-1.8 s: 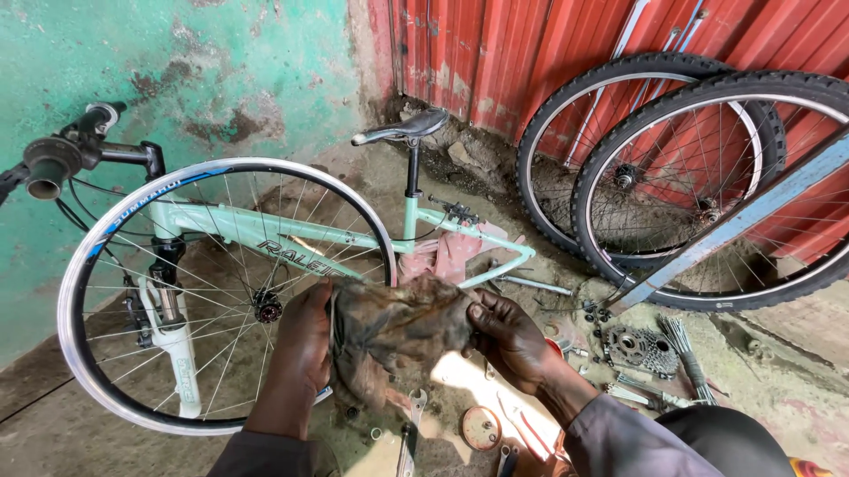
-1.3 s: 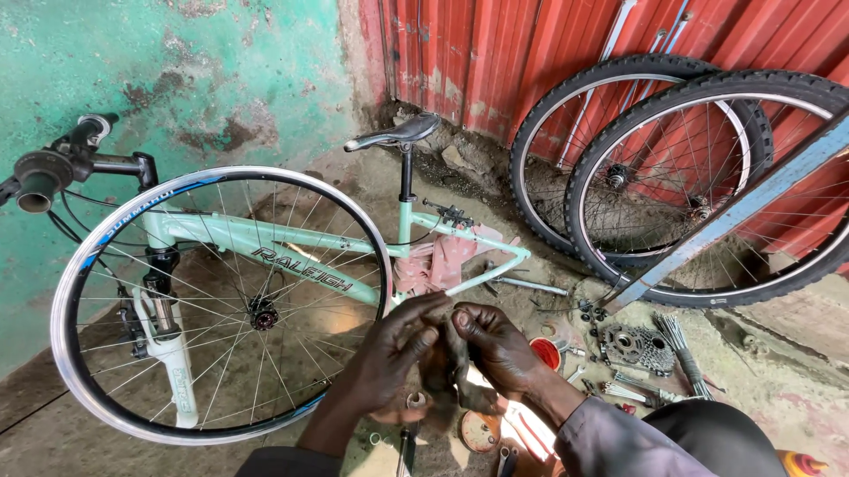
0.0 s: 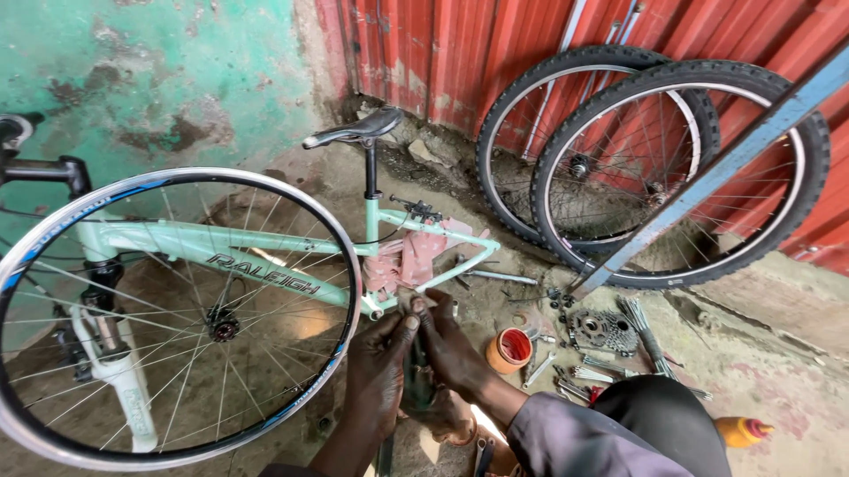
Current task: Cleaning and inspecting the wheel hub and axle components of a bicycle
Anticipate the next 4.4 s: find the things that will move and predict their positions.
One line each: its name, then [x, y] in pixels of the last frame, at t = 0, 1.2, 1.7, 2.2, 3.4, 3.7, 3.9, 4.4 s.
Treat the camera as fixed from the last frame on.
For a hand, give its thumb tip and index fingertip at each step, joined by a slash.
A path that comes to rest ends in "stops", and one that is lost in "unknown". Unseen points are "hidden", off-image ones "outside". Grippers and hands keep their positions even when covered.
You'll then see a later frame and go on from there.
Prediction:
dirty brown rag: [427, 378] [398, 396] [391, 367] [381, 369] [401, 411] [405, 353] [406, 342] [422, 290]
left hand: [411, 323]/[424, 310] [374, 321]/[391, 328] [384, 324]/[386, 298] [354, 328]/[365, 321] [392, 361]/[406, 354] [380, 327]/[393, 316] [379, 323]/[399, 298] [396, 245]/[403, 228]
right hand: [421, 301]/[429, 292] [388, 342]/[384, 323] [402, 361]/[402, 293] [394, 409]/[390, 311] [429, 407]/[420, 381] [457, 360]/[446, 316] [442, 333]/[425, 302] [429, 243]/[419, 233]

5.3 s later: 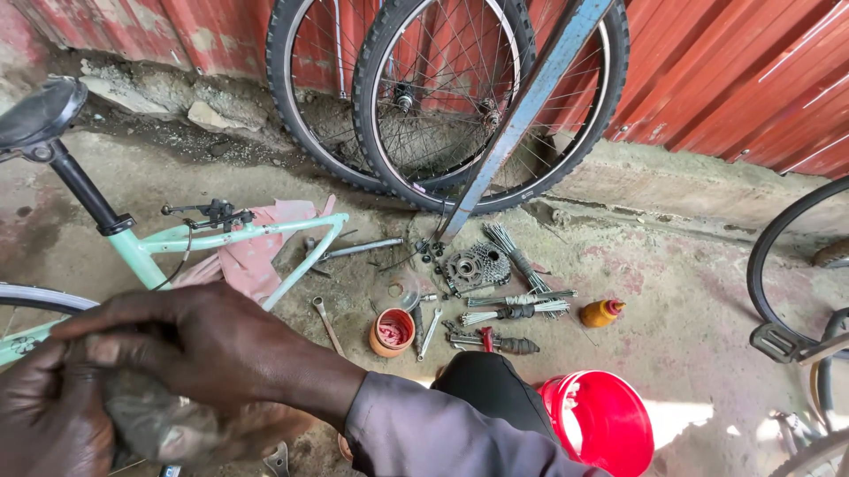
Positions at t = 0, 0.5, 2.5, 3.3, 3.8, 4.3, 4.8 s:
dirty brown rag: [179, 417] [160, 412] hidden hidden hidden hidden hidden
left hand: [103, 342]/[122, 326] [107, 369]/[135, 320] unknown
right hand: [121, 353]/[74, 339] [133, 334]/[106, 331] unknown

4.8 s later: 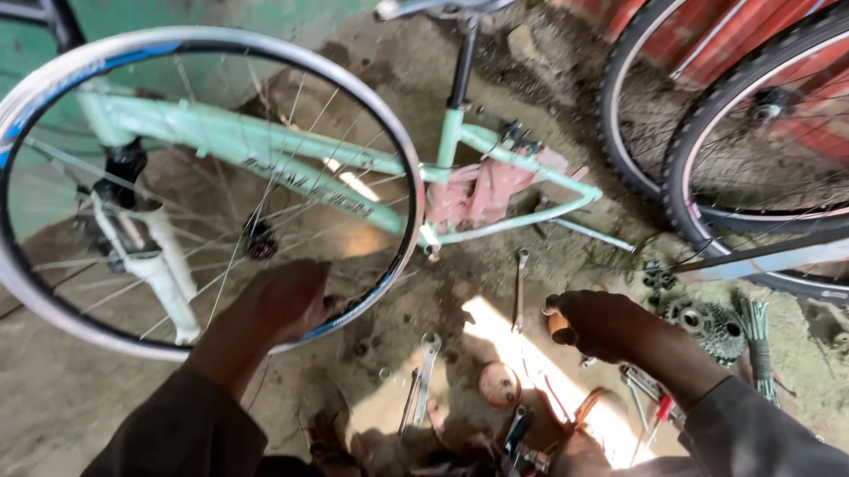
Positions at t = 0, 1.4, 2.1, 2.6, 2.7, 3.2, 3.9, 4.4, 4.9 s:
dirty brown rag: hidden outside outside outside outside outside outside outside [480, 457]
dark steel hub axle: [409, 401] [409, 401] [409, 401] [409, 401] [409, 401] [411, 393] [380, 417] [455, 357] [447, 347]
left hand: [337, 301]/[325, 268] [378, 345]/[362, 323] [371, 333]/[363, 321] [371, 356]/[366, 332] [371, 357]/[366, 332] [373, 352]/[366, 326] [424, 280]/[426, 284] [463, 309]/[460, 326] [419, 298]/[411, 305]
right hand: [556, 341]/[554, 312] [429, 446]/[446, 453] [424, 410]/[431, 412] [438, 415]/[444, 414] [410, 403]/[421, 408] [407, 419]/[417, 421] [382, 378]/[383, 382] [450, 392]/[444, 389] [478, 470]/[488, 464]

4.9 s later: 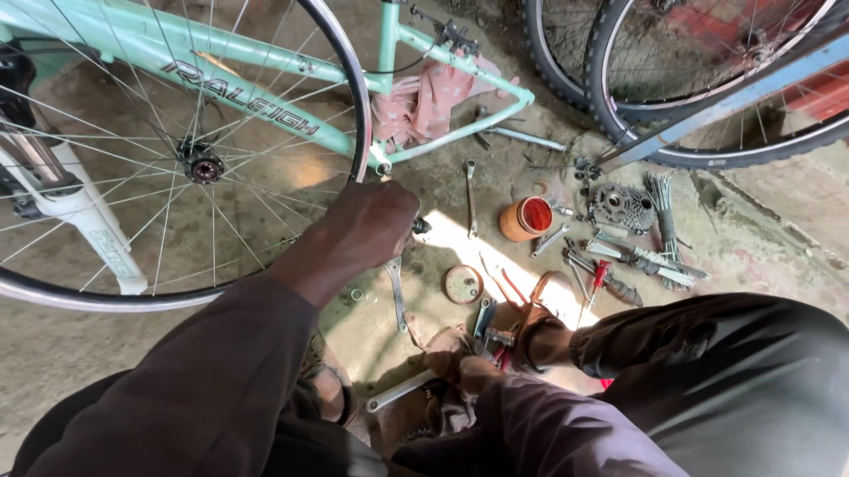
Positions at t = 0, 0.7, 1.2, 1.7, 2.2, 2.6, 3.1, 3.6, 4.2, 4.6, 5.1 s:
dirty brown rag: [451, 364] [432, 363] [391, 320] [385, 283] [339, 251] [325, 242] [344, 273] [378, 258] [377, 260] [375, 292] [372, 289]
dark steel hub axle: [414, 227] [389, 199] [278, 253] [294, 239] [266, 258] [241, 254] [144, 243] [146, 210] [317, 268] [337, 250] [308, 243]
left hand: [377, 204]/[370, 212] [395, 226]/[380, 204] [324, 216]/[320, 229] [323, 238]/[340, 228] [268, 196]/[305, 191] [246, 170]/[276, 206] [158, 165]/[177, 197] [194, 173]/[193, 182] [337, 261]/[346, 272] [347, 239]/[354, 248] [337, 219]/[337, 246]
right hand: [451, 372]/[459, 367] [439, 343]/[436, 350] [394, 290]/[385, 272] [421, 234]/[407, 226] [368, 336]/[396, 297] [374, 289]/[379, 273] [436, 240]/[431, 234] [453, 214]/[438, 216] [444, 171]/[434, 181] [435, 247]/[433, 242] [392, 304]/[413, 272]

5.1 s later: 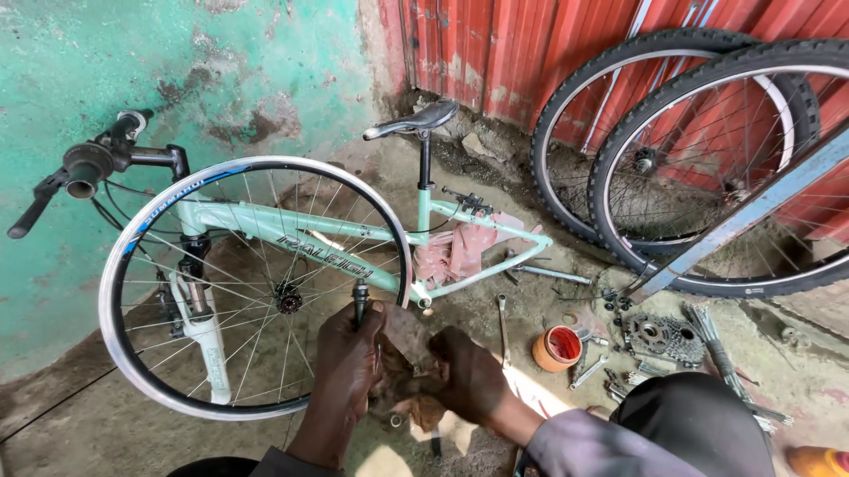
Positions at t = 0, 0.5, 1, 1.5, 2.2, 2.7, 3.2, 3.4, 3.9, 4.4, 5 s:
dirty brown rag: [405, 364] [388, 348] [396, 364] [397, 382] [456, 366] [425, 346] [425, 408] [424, 406] [416, 359] [421, 412] [458, 372]
dark steel hub axle: [359, 313] [302, 298] [302, 301] [323, 300] [381, 341] [394, 345] [371, 329] [384, 320] [406, 322] [390, 322] [410, 325]
left hand: [381, 309]/[380, 327] [321, 292]/[327, 288] [321, 295]/[326, 291] [341, 297]/[349, 293] [368, 309]/[407, 304] [375, 314]/[412, 304] [349, 295]/[385, 274] [364, 295]/[384, 304] [380, 310]/[425, 319] [351, 292]/[391, 303] [435, 335]/[436, 330]
right hand: [420, 377]/[437, 354] [437, 351]/[428, 360] [455, 332]/[450, 340] [437, 355]/[432, 335] [465, 315]/[444, 310] [419, 353]/[411, 349] [429, 372]/[411, 373] [436, 366]/[424, 366] [415, 379]/[403, 366] [427, 376]/[416, 381] [453, 329]/[438, 320]

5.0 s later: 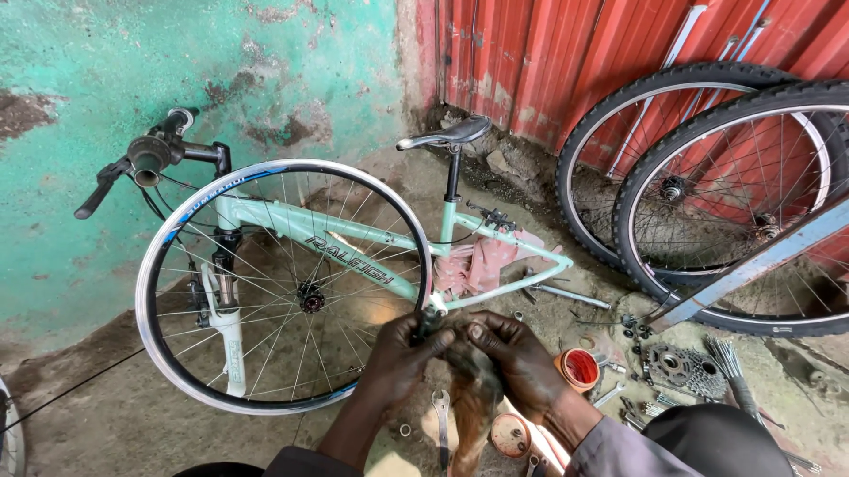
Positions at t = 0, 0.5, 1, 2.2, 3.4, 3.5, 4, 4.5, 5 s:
dirty brown rag: [471, 378] [448, 375] [476, 371] [471, 380] [477, 382] [478, 382] [489, 370] [484, 373] [457, 397]
dark steel hub axle: [426, 329] [402, 310] [431, 322] [461, 331] [456, 341] [455, 339] [456, 338] [442, 321] [421, 313]
left hand: [450, 341]/[451, 336] [413, 310]/[426, 309] [436, 333]/[439, 317] [455, 349]/[451, 331] [453, 357]/[452, 343] [452, 357]/[450, 343] [454, 358]/[446, 343] [456, 339]/[454, 308] [441, 332]/[437, 328]
right hand: [469, 335]/[454, 325] [490, 337]/[473, 319] [491, 322]/[475, 305] [479, 328]/[468, 331] [477, 325]/[474, 329] [477, 326]/[473, 329] [511, 310]/[495, 299] [492, 336]/[475, 326] [476, 350]/[456, 349]

